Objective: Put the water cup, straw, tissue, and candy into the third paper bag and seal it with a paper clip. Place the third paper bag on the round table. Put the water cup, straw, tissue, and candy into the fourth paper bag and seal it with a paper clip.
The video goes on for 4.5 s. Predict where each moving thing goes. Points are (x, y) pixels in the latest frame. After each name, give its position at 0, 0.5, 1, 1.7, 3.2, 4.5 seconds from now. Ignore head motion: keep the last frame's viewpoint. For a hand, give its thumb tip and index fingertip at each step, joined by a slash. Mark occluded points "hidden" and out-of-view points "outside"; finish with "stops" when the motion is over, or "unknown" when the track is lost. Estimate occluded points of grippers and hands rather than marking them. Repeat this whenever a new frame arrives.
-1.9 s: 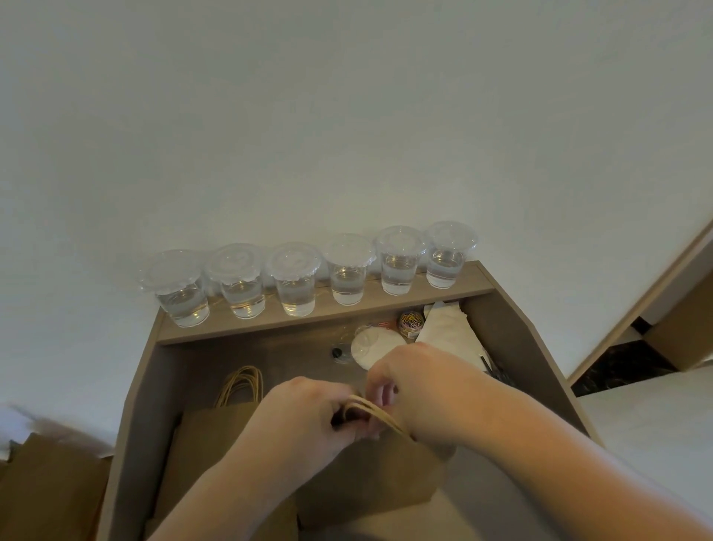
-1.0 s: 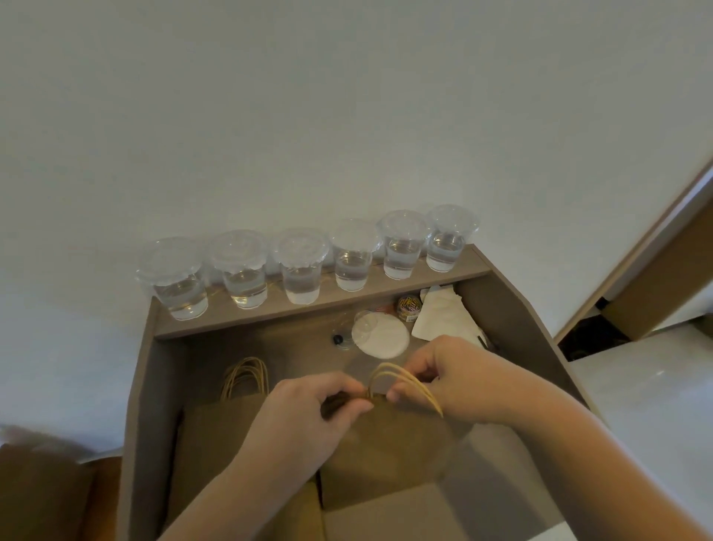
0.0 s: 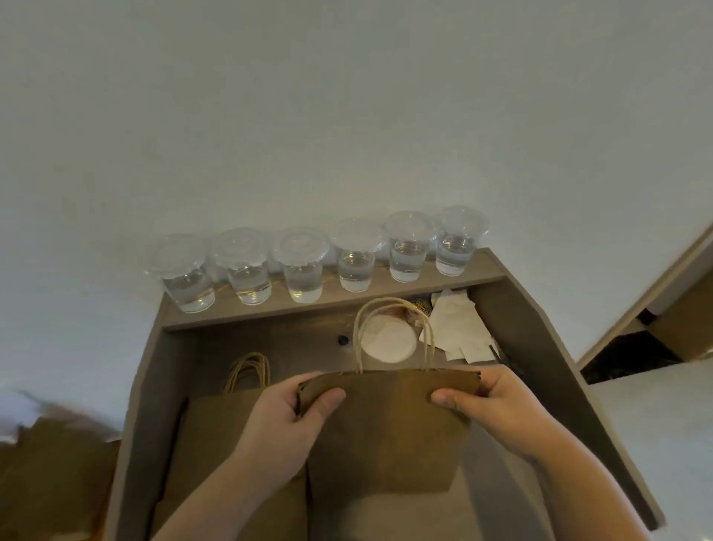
brown paper bag: (388, 431) (391, 451) outside outside (75, 454) (75, 454)
brown paper bag: (212, 446) (212, 446) (212, 446) (212, 446) (212, 446) (258, 456)
blue paper clip: (392, 376) (379, 393) hidden outside hidden hidden
left hand: (339, 392)/(349, 380) (278, 436)/(302, 427) unknown
right hand: (439, 393)/(426, 390) (509, 354)/(450, 400) unknown

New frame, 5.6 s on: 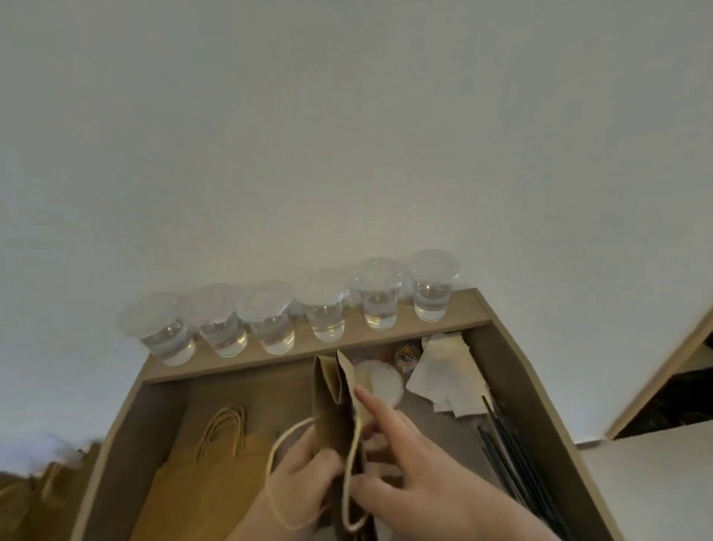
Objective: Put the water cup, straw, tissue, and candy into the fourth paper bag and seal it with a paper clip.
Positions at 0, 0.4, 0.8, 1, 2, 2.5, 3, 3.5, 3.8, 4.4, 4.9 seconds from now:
brown paper bag: (338, 435) (342, 470) (320, 478) hidden hidden hidden (331, 524) outside outside (331, 496) (337, 473)
lidded clear water cup: (433, 284) (433, 284) (433, 284) (433, 284) hidden hidden (281, 438) (313, 495) (317, 507) (326, 500) (326, 500)
left hand: (342, 461)/(363, 446) (318, 453)/(313, 411) (226, 453)/(249, 409) unknown
right hand: (338, 469)/(347, 375) (375, 470)/(349, 448) (410, 437)/(397, 420) unknown

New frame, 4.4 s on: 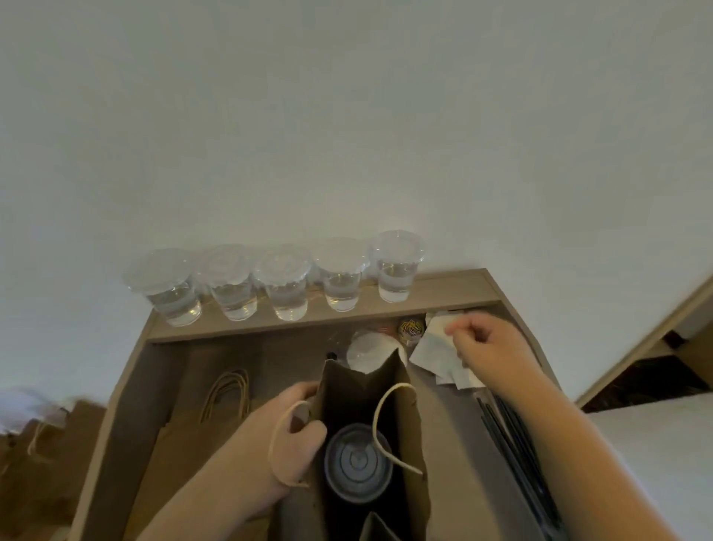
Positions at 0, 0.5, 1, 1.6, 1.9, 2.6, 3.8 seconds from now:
brown paper bag: (373, 457) (371, 437) (372, 434) (360, 437) (366, 439) (371, 429) (381, 474)
black straw: hidden hidden hidden (418, 321) (414, 289) hidden hidden
white tissue: (438, 349) (438, 349) (438, 349) (438, 349) (438, 349) (436, 345) (358, 432)
left hand: (323, 427)/(336, 400) (332, 420)/(327, 373) (326, 412)/(328, 371) (325, 414)/(326, 376) (325, 416)/(325, 377) (329, 406)/(331, 365) (328, 417)/(329, 376)
right hand: (455, 330)/(442, 333) (462, 413)/(472, 415) (468, 413)/(470, 410) (449, 247)/(444, 217) (488, 218)/(486, 203) (444, 357)/(439, 341) (368, 426)/(370, 427)

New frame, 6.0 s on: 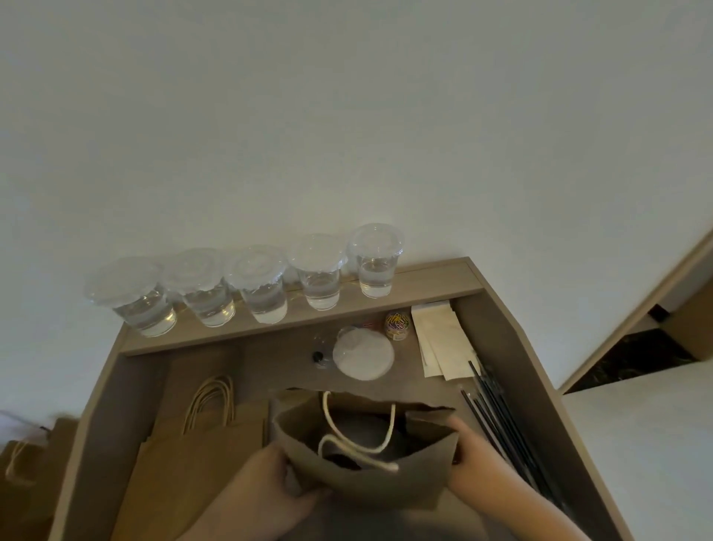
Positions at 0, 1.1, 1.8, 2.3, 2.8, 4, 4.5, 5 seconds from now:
brown paper bag: (365, 457) (371, 443) (363, 445) (373, 465) (373, 465) (373, 465) (359, 493) (354, 496)
red paper clip: hidden hidden hidden hidden (358, 362) (360, 389) (351, 434) (347, 431)
left hand: (334, 499)/(327, 443) (318, 432)/(318, 413) (320, 444)/(324, 397) (304, 513)/(312, 441) (368, 373)/(362, 370) outside/(340, 390) (353, 436)/(358, 424) (351, 433)/(355, 427)
right hand: (419, 462)/(417, 422) (404, 332)/(396, 326) (396, 320)/(399, 318) (397, 347)/(392, 347) (350, 343)/(346, 352) (357, 380)/(357, 376) (351, 430)/(353, 431) (349, 427)/(358, 424)

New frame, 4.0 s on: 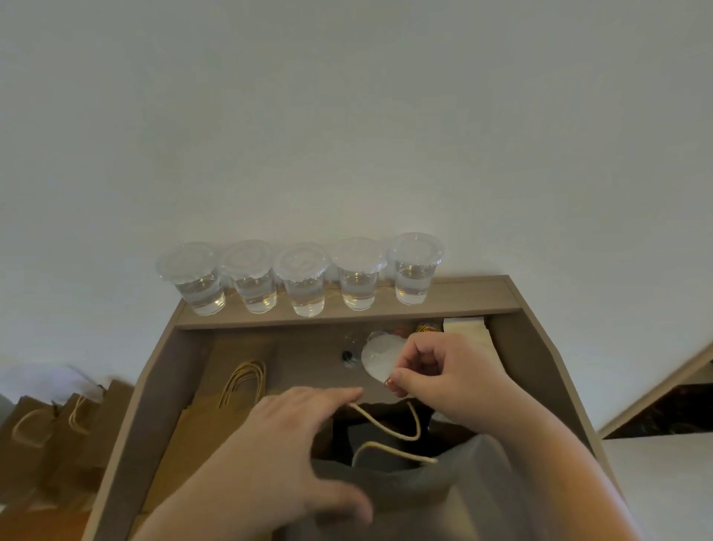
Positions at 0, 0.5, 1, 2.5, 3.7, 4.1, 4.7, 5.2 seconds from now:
brown paper bag: (407, 480) (377, 485) (371, 487) (361, 484) (410, 451) outside outside outside
red paper clip: (389, 383) (377, 423) (373, 419) (368, 418) (405, 394) (258, 537) outside hidden
left hand: (377, 522)/(371, 379) (379, 423)/(384, 416) (378, 421)/(380, 418) (353, 425)/(362, 417) (349, 410)/(366, 389) unknown
right hand: (387, 374)/(387, 370) (378, 419)/(379, 420) (376, 416)/(384, 415) (366, 414)/(367, 422) (448, 400)/(427, 379) unknown

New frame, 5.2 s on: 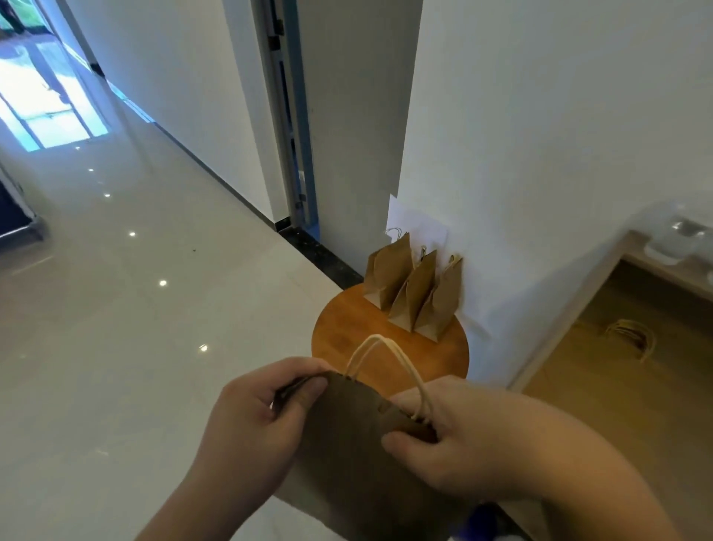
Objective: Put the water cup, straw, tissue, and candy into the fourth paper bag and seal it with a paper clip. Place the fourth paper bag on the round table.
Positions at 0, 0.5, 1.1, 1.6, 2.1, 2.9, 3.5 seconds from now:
brown paper bag: (362, 469) (350, 297) (423, 293) (460, 291) (465, 294) (477, 291) (477, 291)
brown paper bag: (618, 407) (618, 407) (618, 407) (618, 407) (618, 407) (618, 407) (580, 401)
left hand: (319, 385)/(343, 368) (333, 263)/(348, 260) (400, 205)/(412, 195) (412, 212)/(422, 202) (417, 223)/(428, 211) (472, 238)/(489, 215) (616, 300)/(621, 272)
right hand: (381, 442)/(403, 458) (365, 307)/(373, 321) (441, 288)/(437, 292) (467, 296)/(462, 301) (460, 287)/(466, 300) (510, 258)/(519, 259) (642, 397)/(692, 423)

